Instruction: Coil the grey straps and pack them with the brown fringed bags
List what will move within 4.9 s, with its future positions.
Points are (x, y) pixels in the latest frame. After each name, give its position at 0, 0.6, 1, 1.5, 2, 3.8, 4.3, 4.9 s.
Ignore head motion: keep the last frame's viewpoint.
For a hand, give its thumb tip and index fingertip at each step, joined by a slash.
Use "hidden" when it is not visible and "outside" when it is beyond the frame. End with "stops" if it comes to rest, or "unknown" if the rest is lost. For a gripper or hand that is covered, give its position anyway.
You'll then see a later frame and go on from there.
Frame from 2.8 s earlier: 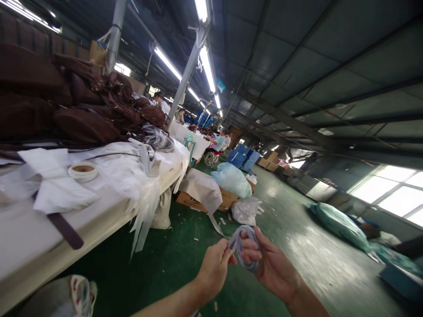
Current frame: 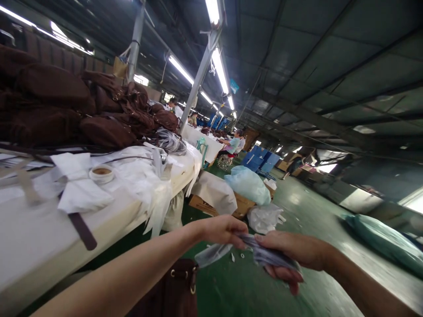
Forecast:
grey strap: (264, 254) (261, 221) (254, 189) outside hidden outside outside outside
brown fringed bag: (173, 291) (221, 284) hidden hidden hidden hidden hidden hidden
left hand: (252, 256)/(243, 246) (247, 221)/(248, 215) (255, 209)/(250, 218) (152, 81)/(154, 94) unknown
right hand: (250, 237)/(270, 278) (285, 201)/(260, 205) (244, 204)/(235, 184) (132, 27)/outside unknown

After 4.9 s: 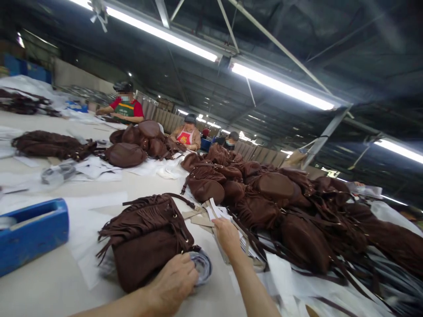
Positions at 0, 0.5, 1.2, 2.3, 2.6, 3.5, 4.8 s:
grey strap: (200, 267) (200, 269) (199, 254) (192, 241) (193, 239) (197, 244) (197, 248)
beige cardboard strip: hidden (210, 214) (217, 212) (211, 261) (210, 262) (209, 267) (220, 297)
left hand: (194, 288)/(192, 284) (197, 282)/(190, 283) (192, 272)/(191, 271) (187, 254)/(183, 263) (187, 253)/(184, 262) (199, 262)/(207, 262) (198, 271)/(200, 273)
right hand: (218, 227)/(213, 227) (211, 223)/(208, 224) (219, 207)/(209, 209) (224, 272)/(220, 278) (227, 283)/(212, 265) (226, 286)/(210, 268) (208, 275)/(207, 275)

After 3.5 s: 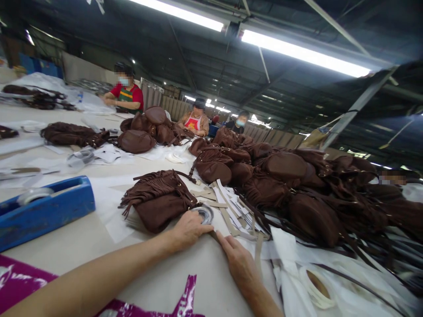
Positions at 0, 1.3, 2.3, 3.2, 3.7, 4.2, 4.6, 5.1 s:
grey strap: (204, 216) (204, 219) (203, 214) (204, 215) (203, 221) (194, 223) stops
beige cardboard strip: (217, 238) (224, 257) (231, 251) stops
beige cardboard strip: hidden hidden (217, 183) (229, 224) (218, 243) (199, 244) (195, 238) (193, 230)
left hand: (205, 229)/(213, 230) (204, 237)/(207, 238) (201, 229)/(216, 217) (207, 215)/(203, 216) (201, 230)/(202, 227) (190, 238)/(191, 217) (192, 236)/(197, 227) (189, 240)/(191, 240)
right hand: (230, 250)/(215, 235) (214, 240)/(213, 240) (214, 191)/(208, 189) (227, 226)/(235, 239) (208, 236)/(212, 245) (191, 233)/(191, 230) (191, 229)/(193, 227) (197, 234)/(197, 239)

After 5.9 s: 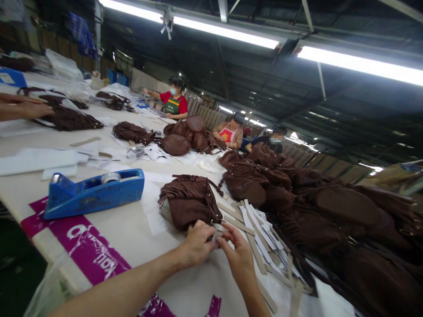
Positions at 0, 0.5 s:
right hand: (219, 238)/(222, 226) (226, 242)/(219, 245)

